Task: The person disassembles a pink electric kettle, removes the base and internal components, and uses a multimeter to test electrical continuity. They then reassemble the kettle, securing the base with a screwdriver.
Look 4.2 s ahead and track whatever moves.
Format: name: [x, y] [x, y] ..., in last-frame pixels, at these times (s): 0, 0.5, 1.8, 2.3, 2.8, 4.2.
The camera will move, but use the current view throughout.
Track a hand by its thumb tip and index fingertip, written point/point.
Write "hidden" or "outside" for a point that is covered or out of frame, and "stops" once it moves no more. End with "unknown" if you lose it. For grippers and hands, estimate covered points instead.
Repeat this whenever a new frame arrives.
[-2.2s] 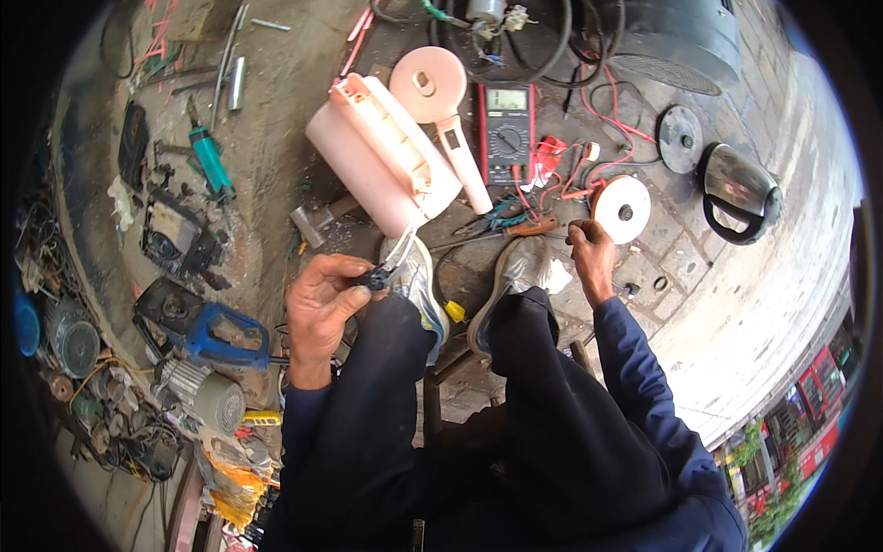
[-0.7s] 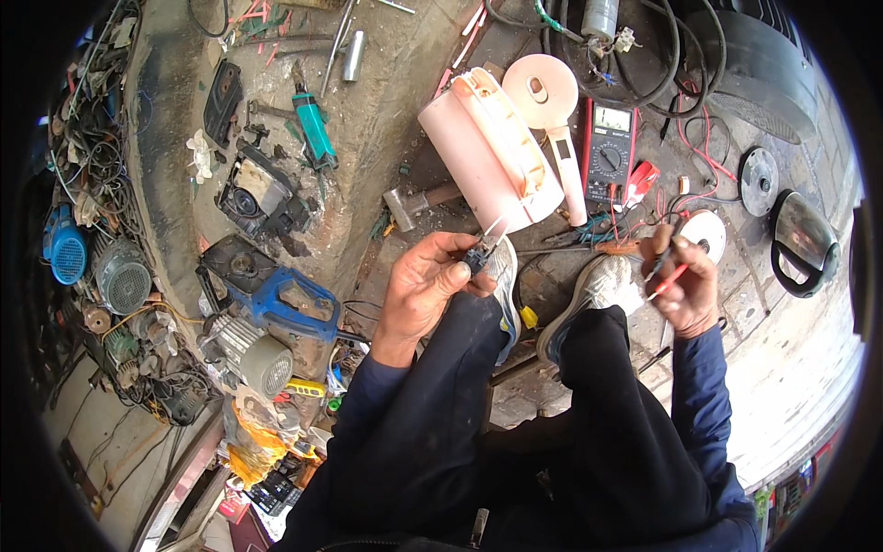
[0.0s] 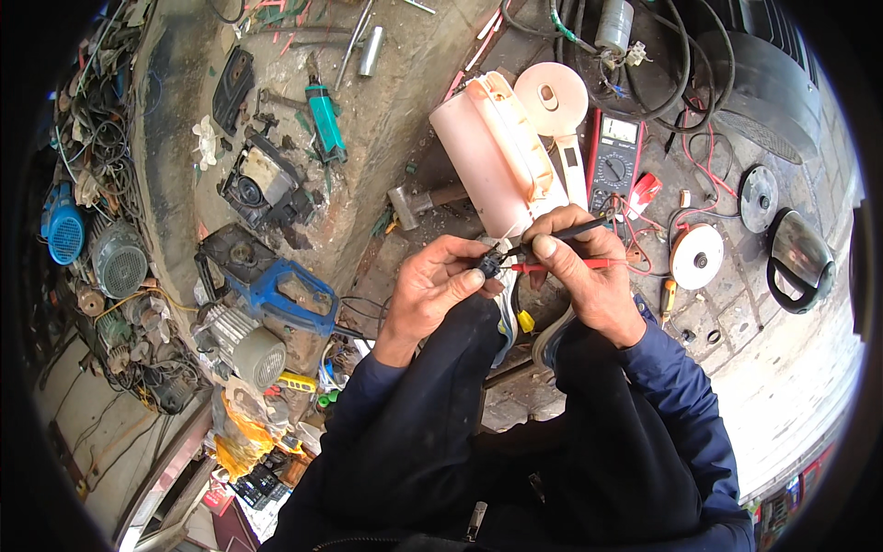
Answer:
red and black multimeter probes: [566, 250] [573, 251] [569, 253] [570, 252] [573, 253] [562, 274]
right hand: [539, 246]/[528, 238] [536, 253]/[528, 246] [526, 257]/[520, 250] [522, 256]/[518, 251] [522, 255]/[517, 248] [514, 271]/[512, 260]

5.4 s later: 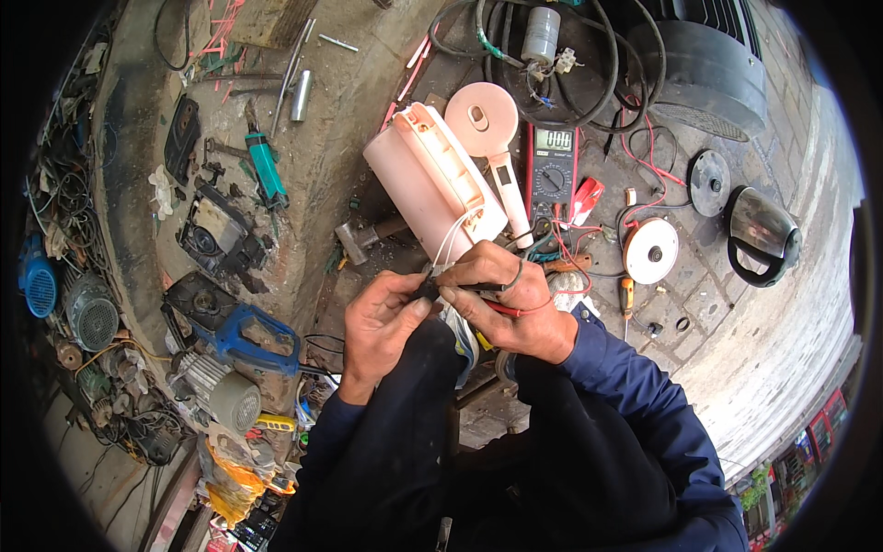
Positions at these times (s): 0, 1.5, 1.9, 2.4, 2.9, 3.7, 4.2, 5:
pink kettle body: [433, 181] [433, 181] [439, 186] [432, 185] [428, 189] [435, 188] [438, 186] [412, 203]
small black kettle switch: [429, 288] [383, 178] [414, 114] [422, 109] [416, 117] [417, 119] hidden hidden
red and black multimeter probes: [493, 297] [615, 228] stops
left hand: [425, 302]/[425, 279] [364, 184]/[370, 163] [404, 102]/[406, 95] [411, 97]/[420, 91] [401, 102]/[410, 97] [389, 117]/[392, 111] [423, 137]/[434, 122] [459, 225]/[463, 187]
right hand: [451, 298]/[446, 288] [620, 247]/[641, 231] [504, 217]/[507, 190] [462, 175]/[468, 146] [453, 175]/[453, 148] [445, 146]/[447, 113] [433, 118]/[405, 99] [460, 197]/[431, 159]

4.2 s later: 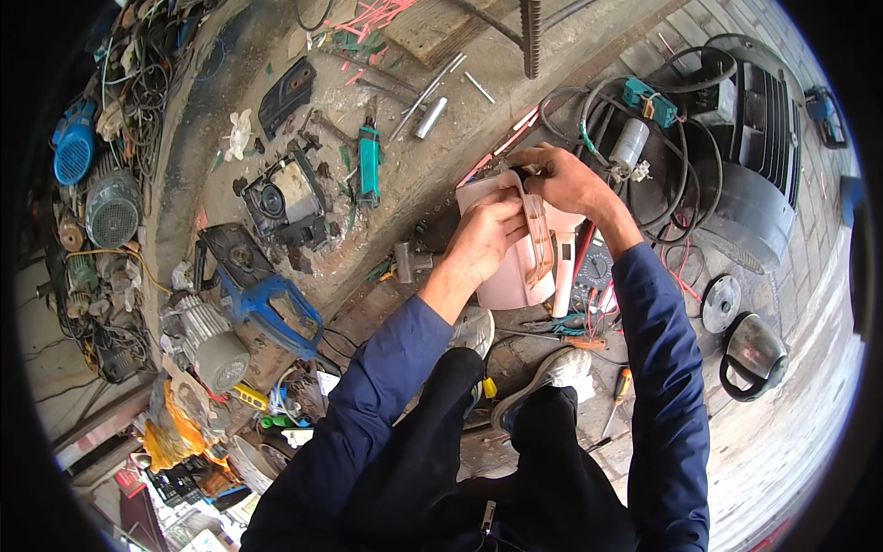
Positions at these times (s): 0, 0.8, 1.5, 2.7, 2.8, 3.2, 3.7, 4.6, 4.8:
pink kettle body: [508, 241] [480, 249] [485, 250] [494, 248] stops
left hand: [515, 197]/[526, 187] [528, 281]/[539, 251] [529, 312]/[539, 281] [516, 292]/[527, 290] [515, 292]/[526, 289] [517, 293]/[530, 289] [523, 302]/[529, 293] [523, 297]/[527, 283] [521, 299]/[526, 282]
right hand: [528, 184]/[509, 158] [538, 259]/[527, 221] [535, 287]/[532, 245] [527, 293]/[535, 253] [527, 294]/[533, 252] [527, 296]/[528, 261] [531, 294]/[539, 255] [538, 295]/[534, 256] [539, 294]/[534, 254]

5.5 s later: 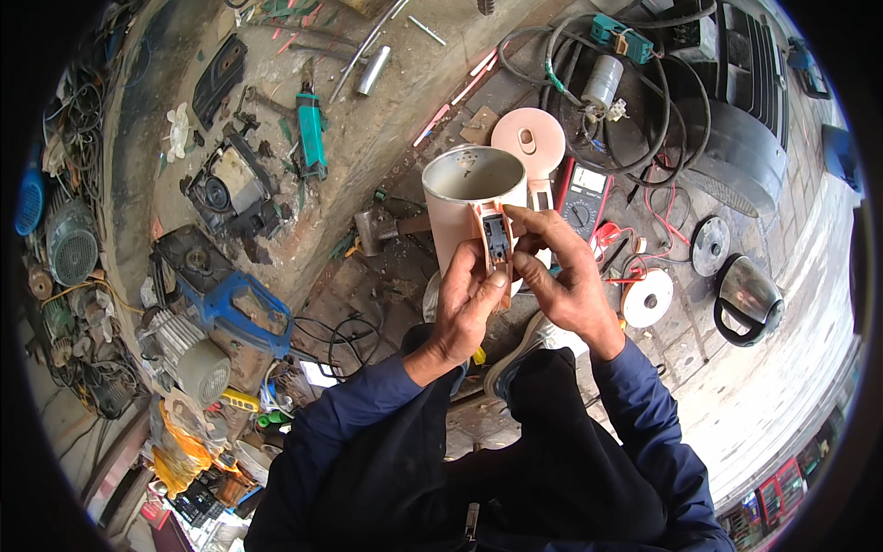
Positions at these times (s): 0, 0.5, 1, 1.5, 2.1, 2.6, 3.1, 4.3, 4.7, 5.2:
pink kettle body: [472, 210] [475, 218] [479, 224] [479, 223] [475, 239] [478, 239] [470, 229] stops
small black kettle switch: [495, 237] [498, 250] [497, 274] [492, 273] [433, 258] [432, 254] [470, 254] [522, 250] [529, 252] [530, 253]
left hand: [502, 271]/[502, 242] [473, 257]/[507, 245] [482, 273]/[499, 271] [486, 276]/[499, 266] [421, 250]/[441, 240] [424, 245]/[443, 233] [459, 249]/[479, 244] [514, 250]/[528, 253] [522, 256]/[537, 253] [526, 257]/[537, 262]
right hand: [519, 258]/[507, 209] [507, 272]/[508, 223] [503, 295]/[505, 246] [503, 297]/[502, 249] [590, 309]/[593, 293] [596, 303]/[600, 299] [603, 303]/[605, 299] [546, 285]/[545, 277] [548, 286]/[550, 282] [546, 289]/[551, 283]

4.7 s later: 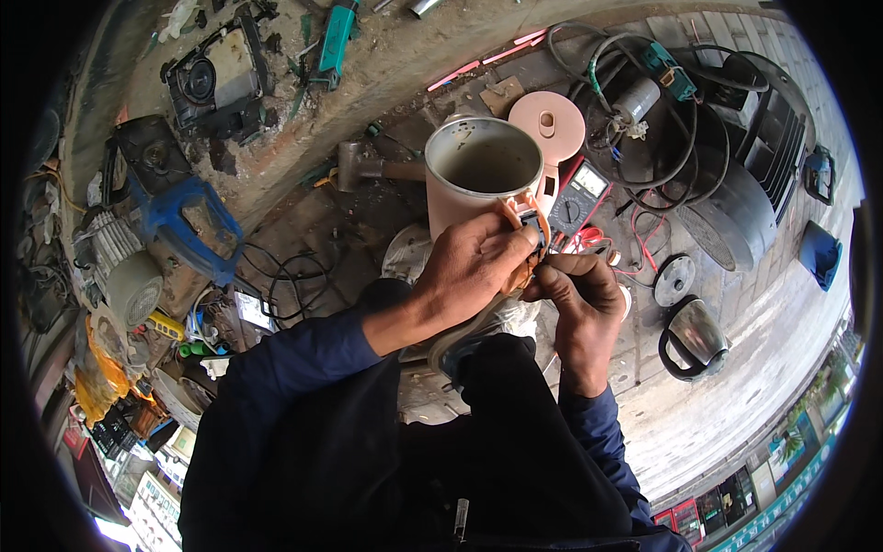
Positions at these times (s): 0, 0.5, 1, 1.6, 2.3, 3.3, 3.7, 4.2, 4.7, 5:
pink kettle body: [481, 182] [484, 183] [487, 185] [487, 186] [487, 187] [497, 197] [480, 185] [468, 172] stops
small black kettle switch: [534, 232] [536, 233] [538, 236] [540, 237] [534, 238] [474, 212] [487, 212] [497, 206] stops
orange and black screwdriver: [564, 342] [564, 342] [564, 342] [564, 342] [564, 342] [564, 342] [595, 351] [708, 356] [654, 320] [649, 311]
left hand: [529, 233]/[539, 235] [533, 236]/[538, 244] [537, 242]/[546, 244] [538, 244]/[547, 243] [531, 242]/[541, 236] [475, 199]/[485, 199] [485, 202]/[497, 204] [496, 205]/[505, 213] stops
right hand: [547, 271]/[548, 268] [543, 274]/[549, 269] [545, 267]/[565, 254] [542, 263]/[563, 250] [533, 264]/[542, 250] [562, 352]/[576, 348] [584, 345]/[600, 336] [730, 444]/[797, 392] [704, 428]/[776, 341] [695, 415]/[765, 330]

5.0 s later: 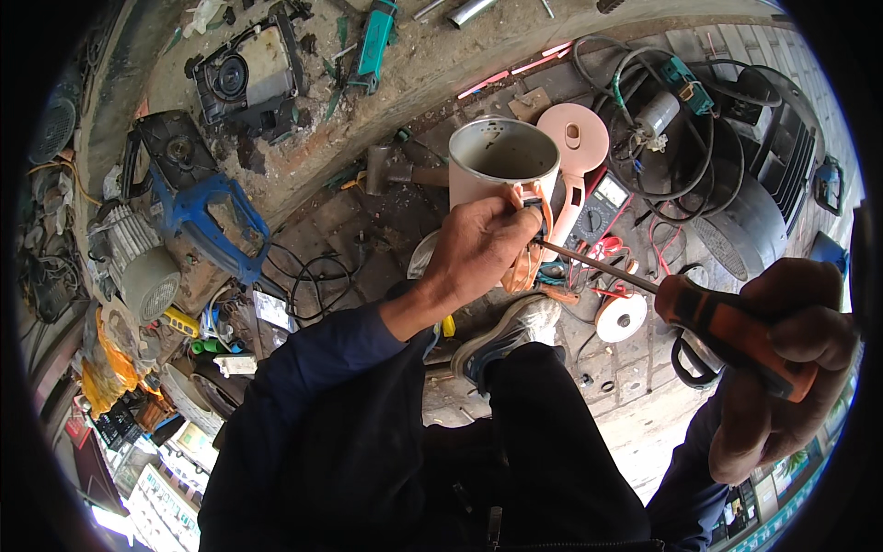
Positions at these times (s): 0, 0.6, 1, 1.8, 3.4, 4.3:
orange and black screwdriver: [693, 308] [678, 315] [641, 323] [628, 315] [665, 303] [718, 249]
left hand: [531, 214]/[538, 222] [534, 214]/[538, 228] [544, 211]/[547, 221] [550, 201]/[552, 221] [539, 206]/[545, 216] [527, 197]/[535, 209]
right hand: [718, 404]/[776, 329] [702, 416]/[760, 358] [690, 358]/[738, 281] [676, 366]/[737, 278] [666, 350]/[721, 235] [683, 293]/[743, 187]

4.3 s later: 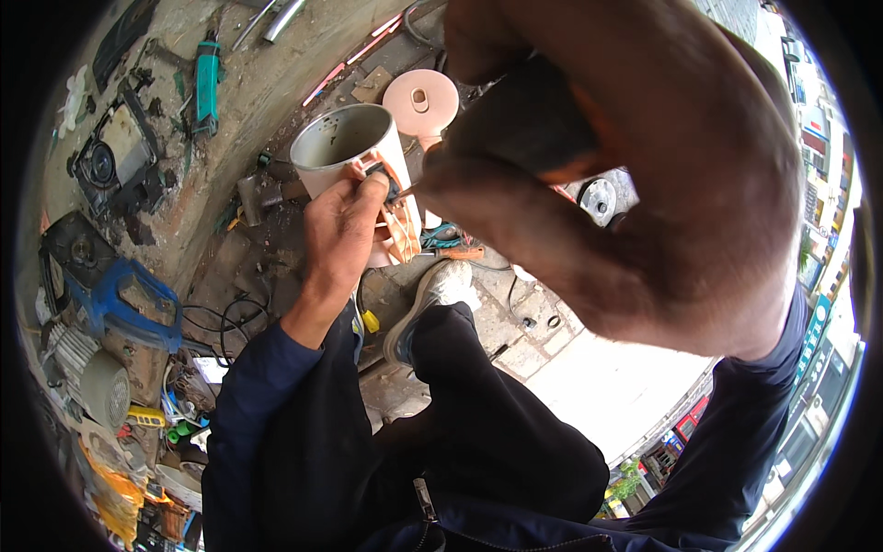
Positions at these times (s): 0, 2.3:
pink kettle body: [356, 174] [346, 196]
small black kettle switch: [382, 181] [283, 202]
orange and black screwdriver: [517, 138] [489, 322]
left hand: [377, 174]/[391, 182] [273, 182]/[294, 177]
right hand: [497, 202]/[484, 54] [606, 295]/[609, 298]

